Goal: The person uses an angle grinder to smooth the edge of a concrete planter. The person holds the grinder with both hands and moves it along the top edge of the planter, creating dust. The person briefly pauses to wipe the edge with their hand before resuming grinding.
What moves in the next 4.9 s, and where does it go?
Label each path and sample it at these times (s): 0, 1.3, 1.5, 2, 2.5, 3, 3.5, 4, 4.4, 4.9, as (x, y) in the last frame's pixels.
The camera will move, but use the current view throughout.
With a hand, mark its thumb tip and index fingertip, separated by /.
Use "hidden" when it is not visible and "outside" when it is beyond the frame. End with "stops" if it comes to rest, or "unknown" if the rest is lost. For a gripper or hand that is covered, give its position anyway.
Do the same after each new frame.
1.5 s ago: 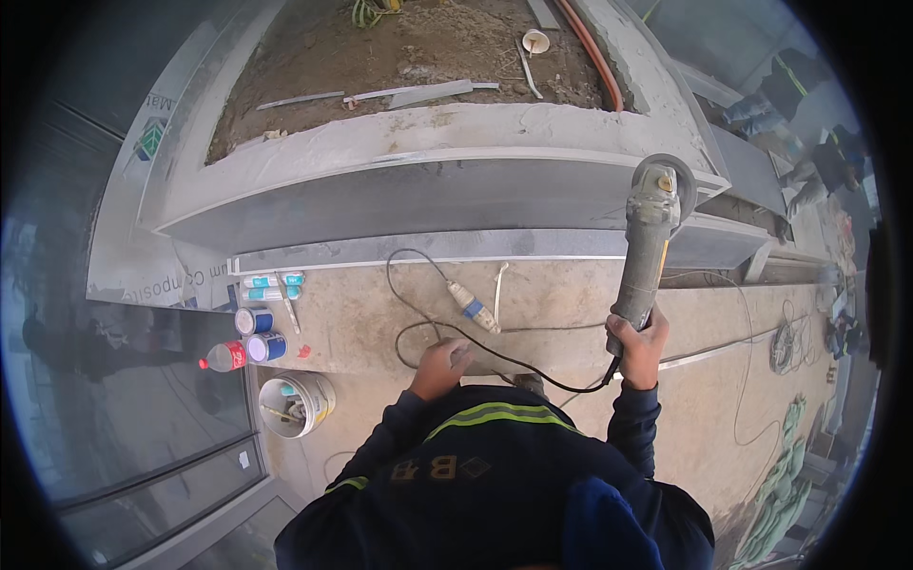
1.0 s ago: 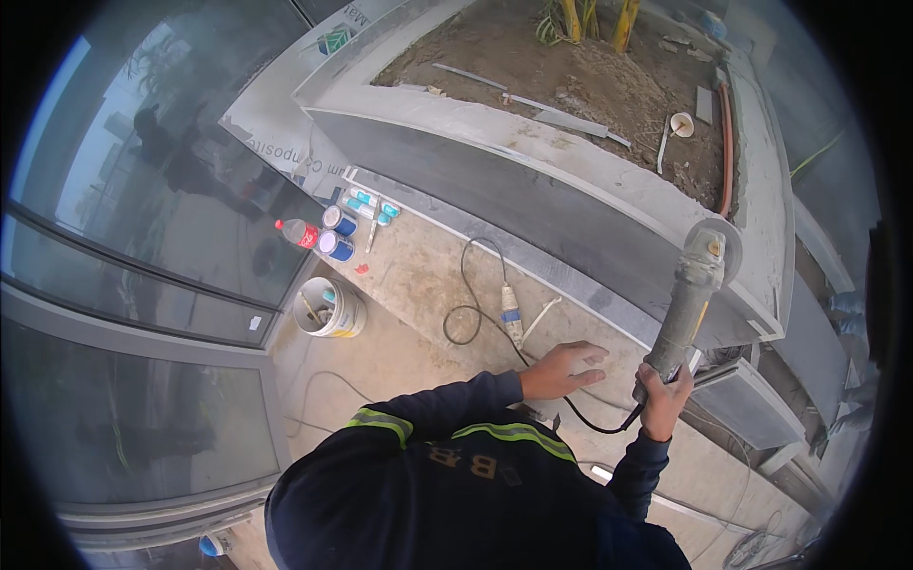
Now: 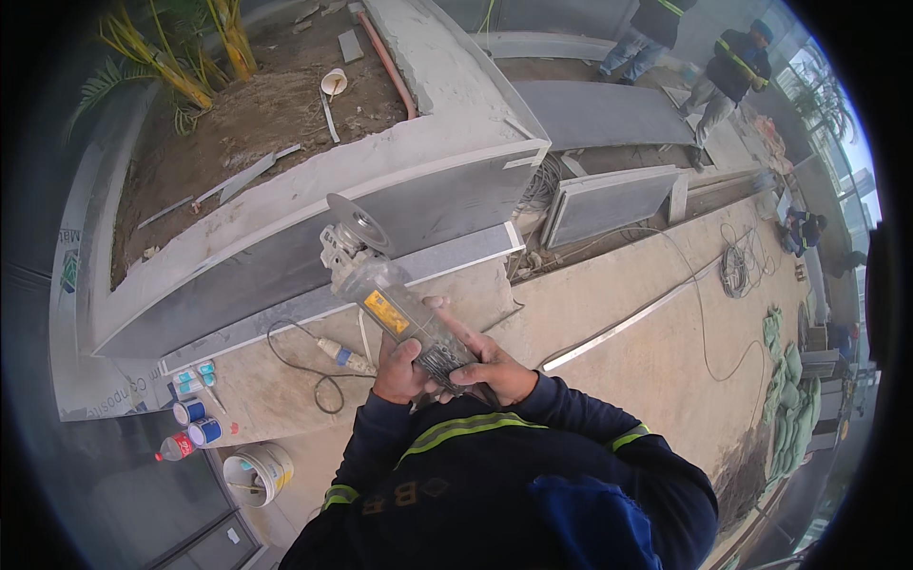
gray corded angle grinder: (391, 299) (211, 312) (208, 313) (211, 299) (213, 298) (224, 291) (213, 296) stops
left hand: (409, 345)/(421, 298) (248, 289)/(236, 273) (239, 292)/(228, 276) (247, 288)/(233, 268) (248, 286)/(234, 267) (262, 282)/(250, 263) (246, 288)/(236, 271) (257, 287)/(246, 269) (244, 292)/(234, 269) (252, 288)/(243, 268)
right hand: (449, 375)/(431, 316) (287, 294)/(242, 260) (277, 299)/(239, 267) (275, 299)/(244, 262) (274, 297)/(245, 262) (289, 295)/(260, 257) (271, 302)/(251, 267) (281, 304)/(261, 265) (263, 300)/(245, 265) (275, 301)/(256, 262)

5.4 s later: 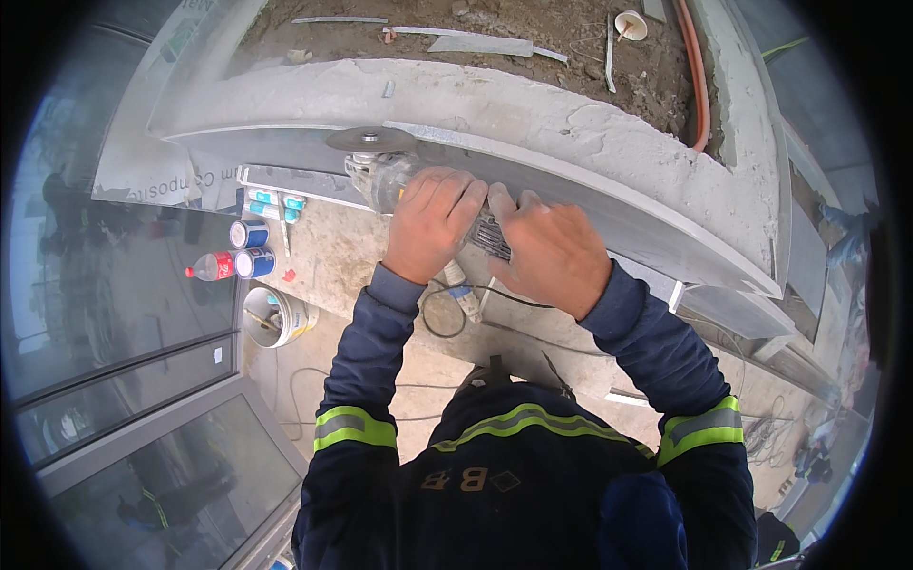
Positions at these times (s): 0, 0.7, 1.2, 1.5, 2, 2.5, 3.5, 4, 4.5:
gray corded angle grinder: (411, 188) (417, 189) (393, 170) (424, 191) (399, 176) (404, 174) (421, 185) (405, 173) (435, 189)
left hand: (469, 209)/(481, 185) (472, 208)/(487, 183) (441, 186)/(453, 161) (484, 210)/(496, 186) (456, 191)/(467, 167) (460, 191)/(470, 167) (482, 206)/(493, 180) (457, 189)/(471, 163) (498, 211)/(509, 187)
right hand: (496, 259)/(503, 193) (501, 257)/(507, 192) (476, 223)/(477, 172) (514, 257)/(520, 191) (482, 232)/(491, 177) (487, 232)/(495, 178) (509, 249)/(519, 193) (486, 230)/(496, 180) (526, 254)/(538, 203)

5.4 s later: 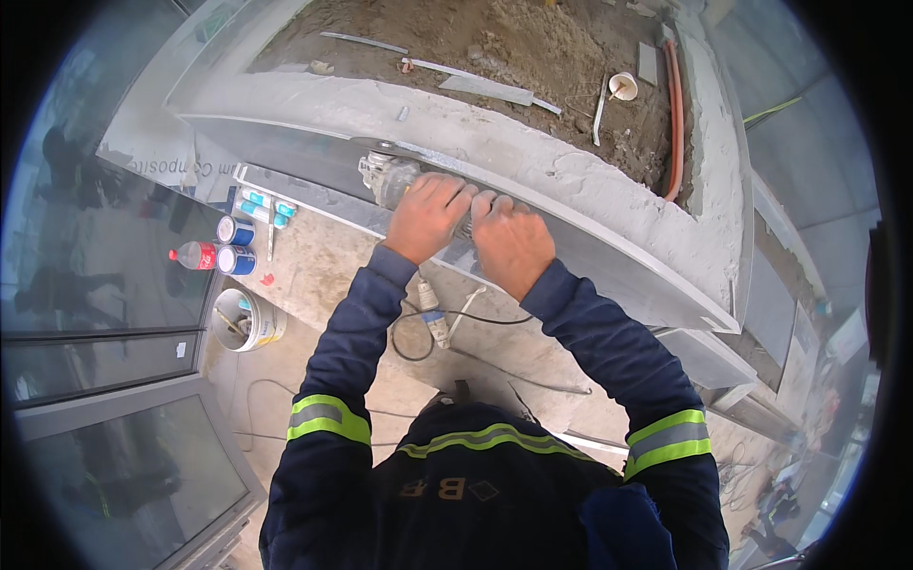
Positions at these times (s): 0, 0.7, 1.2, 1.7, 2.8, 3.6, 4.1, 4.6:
gray corded angle grinder: (414, 188) (426, 197) (422, 193) (435, 197) (428, 186) (431, 185) (444, 194) (469, 206)
left hand: (457, 212)/(472, 191) (482, 221)/(489, 204) (478, 217)/(482, 192) (494, 224)/(497, 203) (484, 214)/(492, 199) (489, 217)/(493, 196) (506, 223)/(508, 210) (525, 239)/(530, 218)
right hand: (492, 232)/(490, 204) (516, 247)/(514, 223) (501, 232)/(500, 206) (512, 244)/(518, 222) (508, 236)/(510, 232) (509, 239)/(513, 215) (525, 249)/(528, 229) (537, 265)/(547, 236)

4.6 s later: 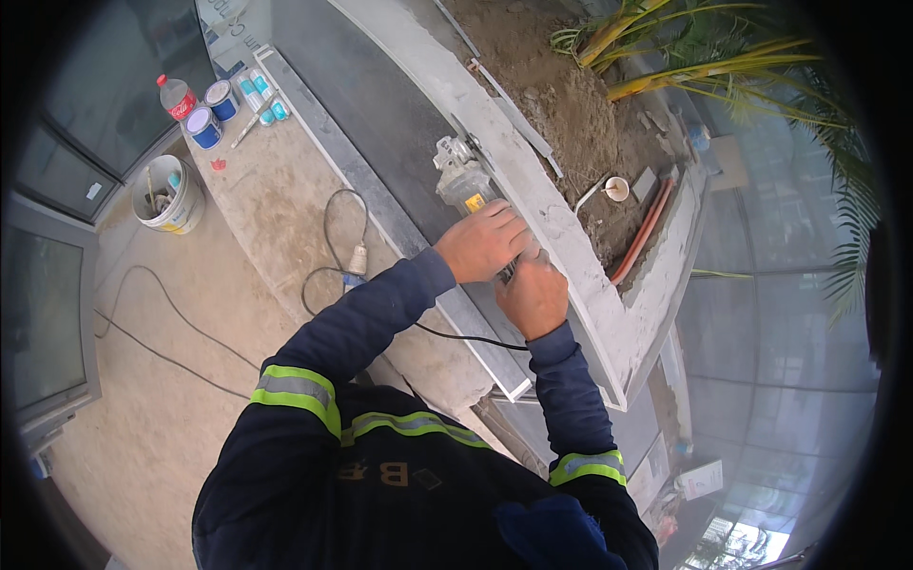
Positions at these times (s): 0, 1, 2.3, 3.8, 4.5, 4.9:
gray corded angle grinder: (476, 198) (469, 189) (479, 199) (482, 201) (488, 212) (467, 179)
left hand: (506, 248)/(522, 233) (503, 240)/(516, 231) (512, 250)/(522, 243) (516, 252)/(525, 244) (524, 263)/(529, 253) (497, 228)/(510, 219)
right hand: (500, 275)/(523, 256) (495, 266)/(516, 246) (505, 279)/(524, 260) (507, 282)/(527, 266) (514, 291)/(532, 273) (491, 259)/(509, 250)

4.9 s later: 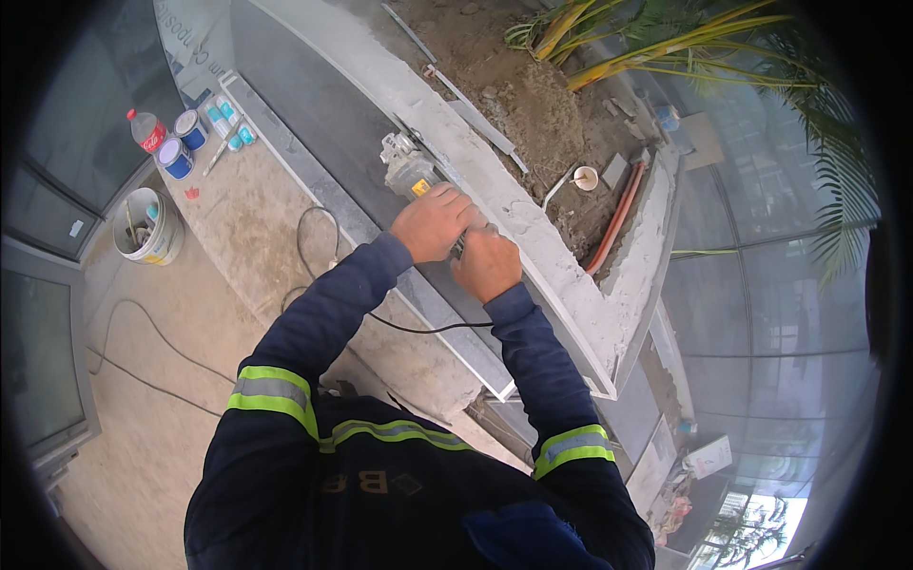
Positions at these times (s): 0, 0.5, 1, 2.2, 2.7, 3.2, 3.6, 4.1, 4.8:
gray corded angle grinder: (425, 185) (435, 201) (449, 220) (430, 192) (446, 216) (445, 213) (444, 206) (451, 223) (454, 227)
left hand: (459, 230)/(470, 220) (466, 250)/(481, 235) (480, 268)/(494, 255) (462, 239)/(476, 227) (481, 262)/(492, 252) (480, 260)/(490, 248) (475, 253)/(487, 242) (483, 271)/(495, 258) (487, 272)/(500, 259)
right hand: (457, 262)/(474, 251) (470, 279)/(483, 268) (487, 295)/(503, 272) (465, 268)/(479, 255) (480, 289)/(496, 271) (478, 288)/(494, 272) (478, 279)/(490, 271) (486, 297)/(502, 278) (490, 300)/(505, 281)

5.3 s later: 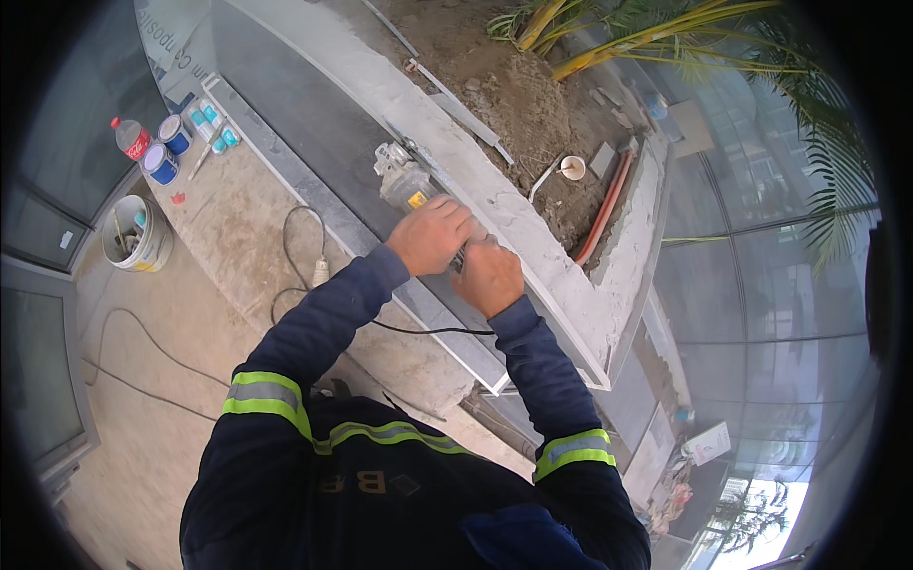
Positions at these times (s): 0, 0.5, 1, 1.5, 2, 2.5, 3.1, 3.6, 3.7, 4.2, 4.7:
gray corded angle grinder: (419, 197) (428, 202) (443, 227) (423, 202) (432, 208) (441, 221) (443, 224) (428, 203) (436, 210) (439, 214) (448, 227)
left hand: (455, 244)/(469, 228) (463, 245)/(473, 237) (477, 276)/(492, 260) (457, 249)/(470, 234) (463, 255)/(479, 238) (472, 267)/(489, 252) (477, 268)/(490, 260) (461, 244)/(475, 236) (467, 258)/(483, 245) (470, 260)/(484, 249) (478, 274)/(494, 259)
right hand: (460, 273)/(475, 257) (465, 277)/(478, 267) (482, 302)/(496, 292) (462, 277)/(475, 269) (471, 281)/(484, 270) (484, 292)/(493, 288) (479, 299)/(497, 286) (468, 274)/(475, 268) (478, 286)/(486, 279) (474, 288)/(490, 275) (486, 298)/(496, 293)

